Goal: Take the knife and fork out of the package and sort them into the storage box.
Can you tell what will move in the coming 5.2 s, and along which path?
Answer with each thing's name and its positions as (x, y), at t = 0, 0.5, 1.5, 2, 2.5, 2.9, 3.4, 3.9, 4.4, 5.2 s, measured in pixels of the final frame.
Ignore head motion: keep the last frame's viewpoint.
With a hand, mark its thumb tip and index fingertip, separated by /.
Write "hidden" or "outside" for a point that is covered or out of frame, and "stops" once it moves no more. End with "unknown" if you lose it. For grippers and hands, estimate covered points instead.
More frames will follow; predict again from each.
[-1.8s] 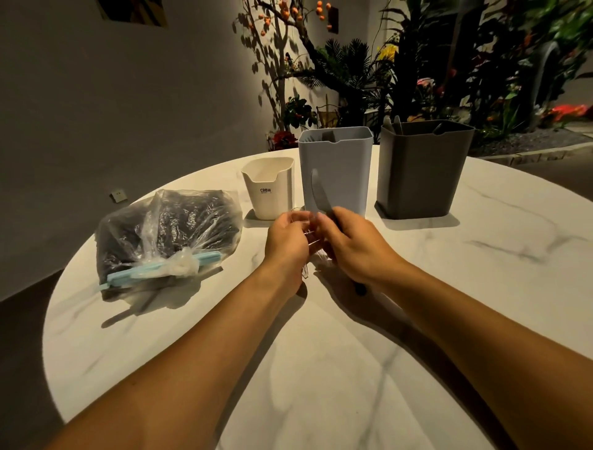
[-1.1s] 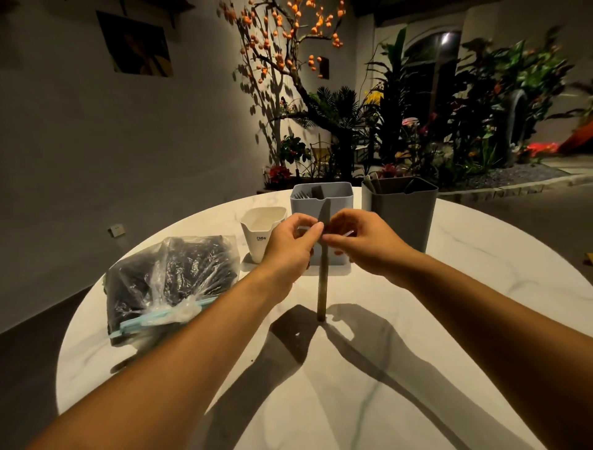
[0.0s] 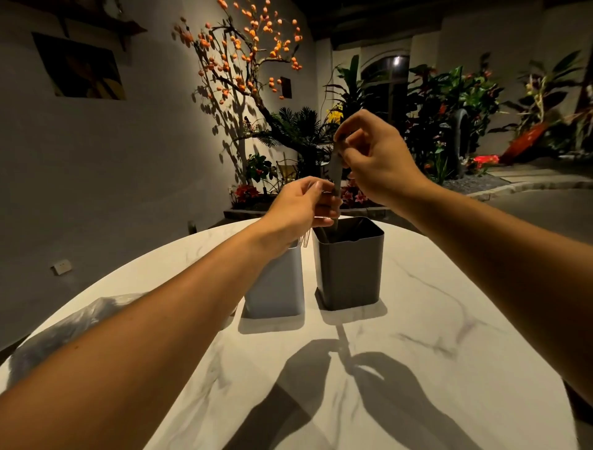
dark plastic knife: (335, 199) (337, 220) hidden hidden hidden hidden hidden hidden hidden hidden
clear plastic spoon: (307, 236) (297, 256) (204, 244) (185, 248) (191, 256) (174, 263) (165, 351) (165, 348) (165, 346) (182, 261)
clear plastic spoon: hidden hidden hidden hidden (151, 438) (151, 438) (151, 438) (163, 423) (174, 333) (180, 246)
left hand: (317, 183)/(335, 190) (306, 213)/(321, 219) (177, 225)/(195, 229) (168, 244)/(188, 249) (185, 255)/(193, 252) (173, 258)/(180, 254) (166, 352)/(169, 357) (160, 358)/(163, 364) (171, 333)/(178, 332) (189, 249)/(195, 245)
right hand: (343, 145)/(334, 133) (342, 205)/(335, 196) (207, 226)/(200, 224) (190, 234)/(182, 234) (195, 249)/(187, 247) (168, 250)/(169, 246) (180, 339)/(173, 337) (169, 420)/(168, 401) (178, 341)/(180, 328) (191, 241)/(186, 231)

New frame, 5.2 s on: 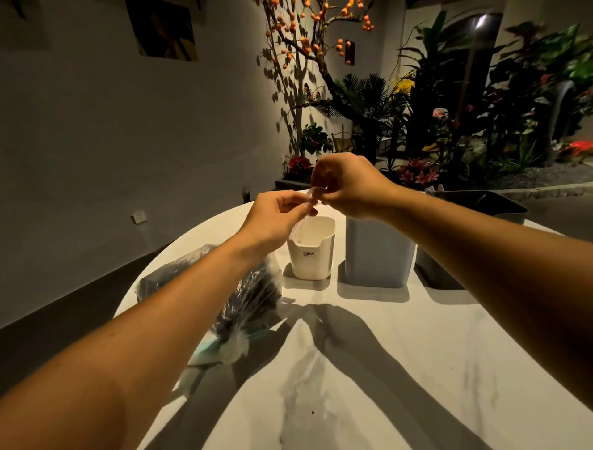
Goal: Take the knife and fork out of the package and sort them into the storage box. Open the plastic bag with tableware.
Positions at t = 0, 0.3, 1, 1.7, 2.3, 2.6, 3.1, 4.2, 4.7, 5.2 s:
clear plastic spoon: (303, 215) (311, 198) hidden hidden hidden hidden hidden hidden hidden hidden
light blue bag clip: (211, 344) (211, 344) (211, 344) (211, 344) (169, 364) (175, 356) (178, 344) (183, 331) (205, 314) (266, 282)
plastic bag of black cutlery: (232, 302) (232, 302) (232, 302) (232, 302) (232, 302) (232, 302) (212, 282) (222, 271) (219, 272) (213, 286)
left hand: (310, 204)/(319, 200) (316, 205)/(317, 202) (276, 225)/(289, 213) (232, 266)/(245, 263) (147, 352)/(163, 362) (164, 367)/(176, 362) (172, 346)/(183, 339) (179, 336)/(178, 319) (202, 309)/(210, 307) (225, 265)/(240, 271)
right hand: (314, 195)/(310, 184) (309, 191)/(309, 187) (308, 213)/(301, 211) (249, 292)/(239, 290) (173, 370)/(167, 352) (166, 359)/(172, 345) (177, 367)/(175, 338) (181, 337)/(175, 321) (207, 312)/(230, 296) (278, 299)/(284, 287)

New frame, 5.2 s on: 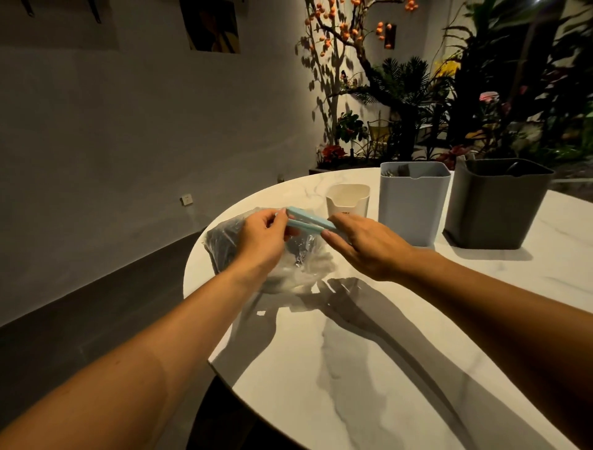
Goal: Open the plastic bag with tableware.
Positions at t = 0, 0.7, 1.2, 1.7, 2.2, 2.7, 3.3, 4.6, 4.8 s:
light blue bag clip: (312, 223) (380, 233) (500, 252) (559, 243) (569, 240) (552, 239) stops
left hand: (281, 208)/(291, 215) (367, 230)/(366, 220) (501, 268)/(494, 248) (574, 258)/(561, 247) (568, 247)/(567, 228) (535, 241)/(543, 240) (392, 241)/(398, 230) (276, 286)/(276, 273) (287, 300)/(266, 289)
right hand: (322, 233)/(326, 229) (397, 245)/(401, 230) (514, 248)/(511, 236) (571, 257)/(555, 243) (573, 254)/(563, 232) (570, 241)/(546, 237) (417, 233)/(403, 242) (316, 263)/(323, 259) (322, 274)/(305, 257)

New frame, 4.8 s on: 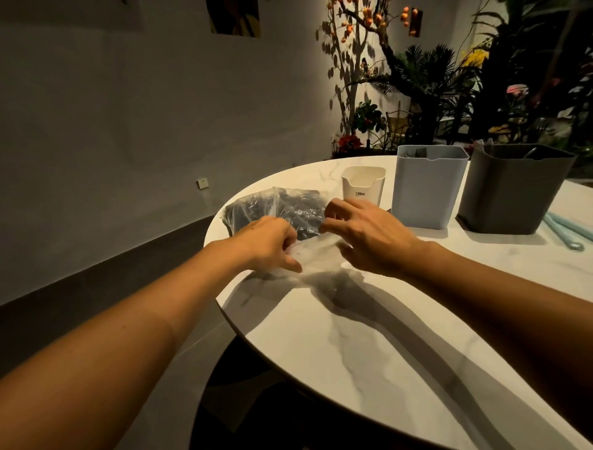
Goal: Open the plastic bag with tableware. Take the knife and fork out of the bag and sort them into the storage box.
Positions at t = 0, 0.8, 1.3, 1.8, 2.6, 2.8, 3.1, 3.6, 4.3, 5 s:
plastic bag of black cutlery: (285, 225) (280, 237) (287, 237) (279, 240) (287, 246) (305, 249) (327, 258) (337, 264) (328, 273) (326, 273)
left hand: (301, 269)/(281, 257) (303, 198)/(305, 204) (295, 230)/(286, 190) (266, 264)/(280, 210) (312, 230)/(326, 214) (350, 230)/(357, 220) (400, 235)/(401, 246) (460, 248)/(424, 214) (401, 285)/(399, 225) (388, 272)/(371, 228)
right hand: (336, 247)/(320, 230) (323, 254)/(315, 253) (332, 269)/(324, 198) (325, 263)/(312, 212) (372, 255)/(381, 259) (402, 260)/(409, 263) (440, 267)/(447, 270) (452, 268)/(458, 268) (416, 289)/(405, 230) (423, 306)/(397, 243)

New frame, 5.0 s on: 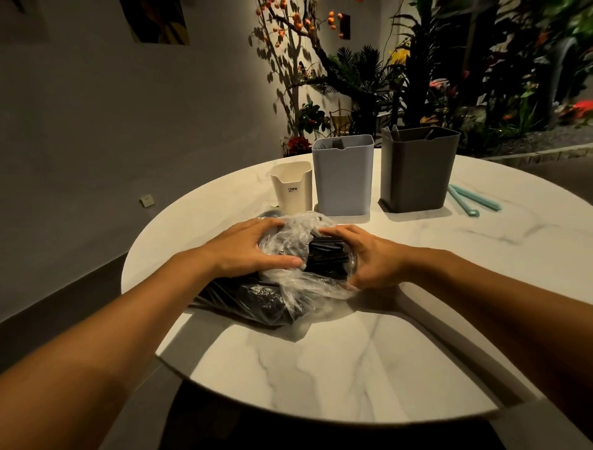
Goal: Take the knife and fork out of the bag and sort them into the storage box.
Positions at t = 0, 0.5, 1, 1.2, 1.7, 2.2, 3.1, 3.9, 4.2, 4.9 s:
plastic bag of black cutlery: (276, 274) (268, 287) (262, 275) (257, 270) (251, 265) (254, 267) (252, 269) (256, 265) (257, 264) (272, 258)
bunch of black plastic forks: hidden hidden hidden hidden hidden hidden hidden (302, 233) (309, 227) (309, 212)
left hand: (301, 262)/(291, 222) (345, 293)/(331, 234) (305, 254)/(311, 239) (287, 239)/(296, 233) (291, 235)/(301, 229) (265, 237)/(292, 231) (271, 244)/(285, 235) (303, 254)/(295, 225) (295, 235)/(303, 208) (308, 244)/(291, 209)
right hand: (342, 289)/(318, 233) (341, 270)/(326, 243) (316, 248)/(310, 237) (305, 247)/(301, 234) (304, 253)/(298, 240) (296, 246)/(297, 237) (303, 259)/(294, 238) (300, 237)/(294, 227) (298, 233)/(293, 219) (312, 197)/(314, 197)

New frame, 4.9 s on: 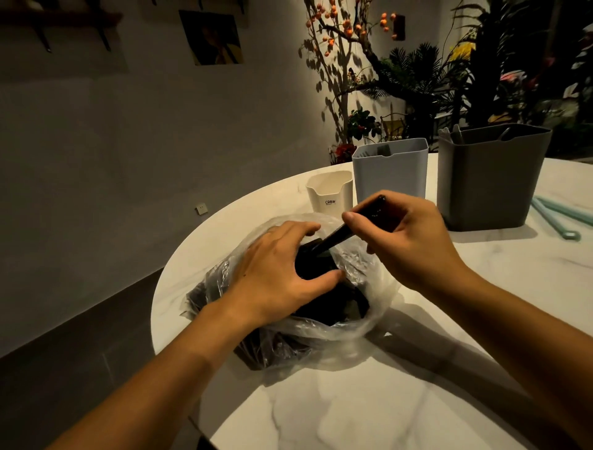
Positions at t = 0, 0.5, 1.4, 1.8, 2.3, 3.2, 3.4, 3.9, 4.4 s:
plastic bag of black cutlery: (289, 292) (299, 290) (303, 298) stops
bunch of black plastic forks: (341, 234) (358, 224) (357, 235) (321, 242) (364, 194) (361, 228) (369, 233) (391, 241) (384, 241)
left hand: (341, 272)/(323, 228) (354, 250)/(348, 240) (360, 256)/(367, 255) (340, 238)/(344, 256) (302, 179)/(351, 214) (366, 211)/(390, 222) (374, 214)/(399, 225) (394, 221)/(420, 231) (374, 211)/(402, 218)
right hand: (345, 216)/(347, 215) (385, 180)/(385, 190) (396, 189)/(395, 201) (360, 256)/(339, 206) (363, 219)/(368, 226) (367, 228)/(355, 238) (405, 180)/(392, 202) (398, 193)/(379, 211) (387, 199)/(368, 216)

